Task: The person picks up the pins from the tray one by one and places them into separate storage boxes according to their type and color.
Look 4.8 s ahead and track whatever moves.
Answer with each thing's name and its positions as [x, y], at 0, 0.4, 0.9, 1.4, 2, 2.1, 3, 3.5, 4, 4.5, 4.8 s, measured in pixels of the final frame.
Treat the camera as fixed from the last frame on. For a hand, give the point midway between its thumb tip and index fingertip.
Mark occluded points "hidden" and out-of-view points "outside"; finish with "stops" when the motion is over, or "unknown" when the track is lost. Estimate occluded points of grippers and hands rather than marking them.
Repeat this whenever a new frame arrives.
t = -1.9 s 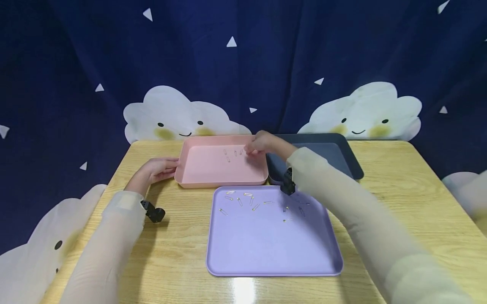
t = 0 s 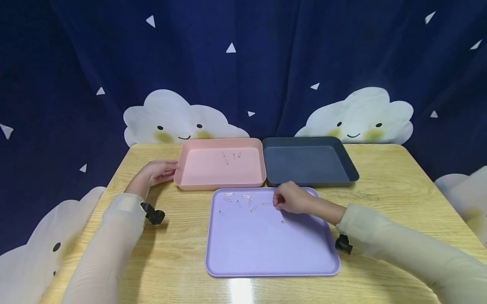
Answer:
silver safety pin: hidden [274, 205] [270, 210] [265, 218] [254, 205] [251, 202] [244, 169] [240, 159] [238, 159] [236, 163] [236, 163]
right hand: [279, 206] [279, 205] [274, 210] [270, 219] [259, 206] [257, 203] [248, 172] [244, 162] [241, 156] [248, 158] [251, 163]

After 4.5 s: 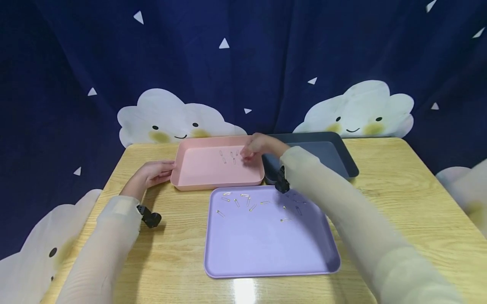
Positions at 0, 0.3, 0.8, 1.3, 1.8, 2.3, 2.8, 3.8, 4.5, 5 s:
silver safety pin: [298, 209] [298, 209] [298, 209] [298, 209] [298, 210] [296, 210] [296, 211] [287, 217] [275, 211] [266, 204]
right hand: [245, 157] [248, 162] [266, 181] [291, 200] [301, 207] [299, 209] [301, 210] [291, 218] [278, 213] [269, 205]

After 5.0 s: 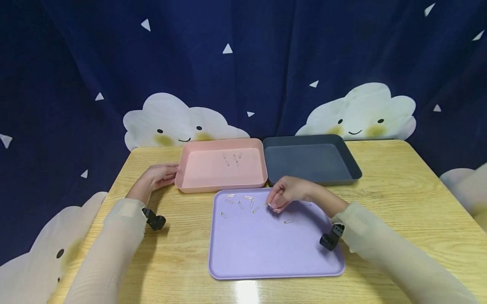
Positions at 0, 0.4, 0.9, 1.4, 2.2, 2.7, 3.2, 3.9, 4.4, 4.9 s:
silver safety pin: [269, 205] [261, 195] [253, 179] [245, 163] [244, 153] [242, 164] stops
right hand: [272, 207] [265, 197] [258, 181] [250, 165] [247, 153] [249, 150] [258, 162] [276, 185] [297, 196] [305, 203]

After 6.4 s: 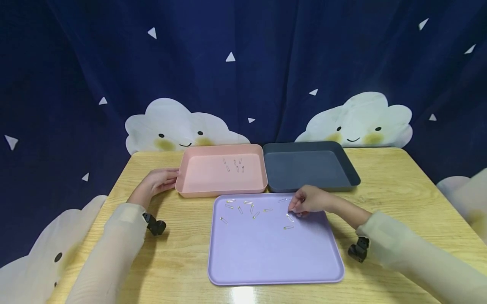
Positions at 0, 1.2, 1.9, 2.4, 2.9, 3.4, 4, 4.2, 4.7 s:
silver safety pin: [289, 212] [254, 195] [245, 173] [235, 163] [226, 163] [209, 169] stops
right hand: [294, 212] [258, 194] [248, 176] [239, 166] [230, 164] [227, 161] [244, 173] [253, 180] [280, 198]

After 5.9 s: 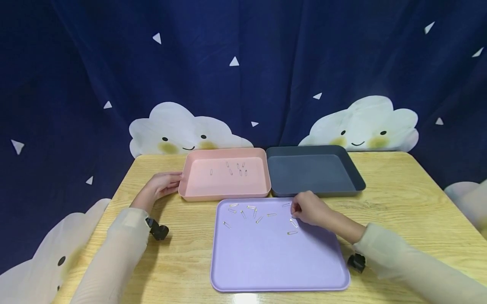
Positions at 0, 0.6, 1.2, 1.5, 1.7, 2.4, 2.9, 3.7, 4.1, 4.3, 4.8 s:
silver safety pin: [293, 212] [292, 213] [283, 218] [277, 218] [272, 217] [256, 199] [246, 180] [225, 167] [221, 176] stops
right hand: [297, 215] [296, 214] [286, 219] [280, 219] [276, 219] [261, 201] [249, 181] [229, 167] [230, 167] [235, 170] [257, 188]

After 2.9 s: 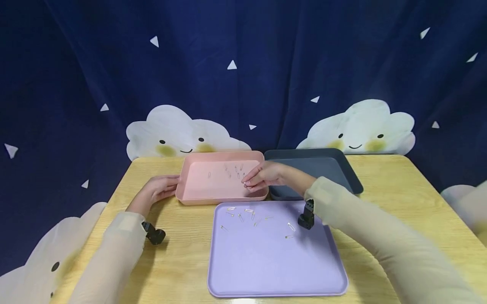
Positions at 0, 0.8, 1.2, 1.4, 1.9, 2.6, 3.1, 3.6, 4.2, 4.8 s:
silver safety pin: [243, 183] [223, 169] [219, 179] stops
silver safety pin: hidden hidden hidden hidden hidden [294, 215] [294, 215] [294, 215] [292, 217] [282, 218]
right hand: [247, 184] [227, 170] [228, 170] [233, 173] [255, 191] [290, 205] [297, 214] [298, 218] [296, 217] [287, 220]

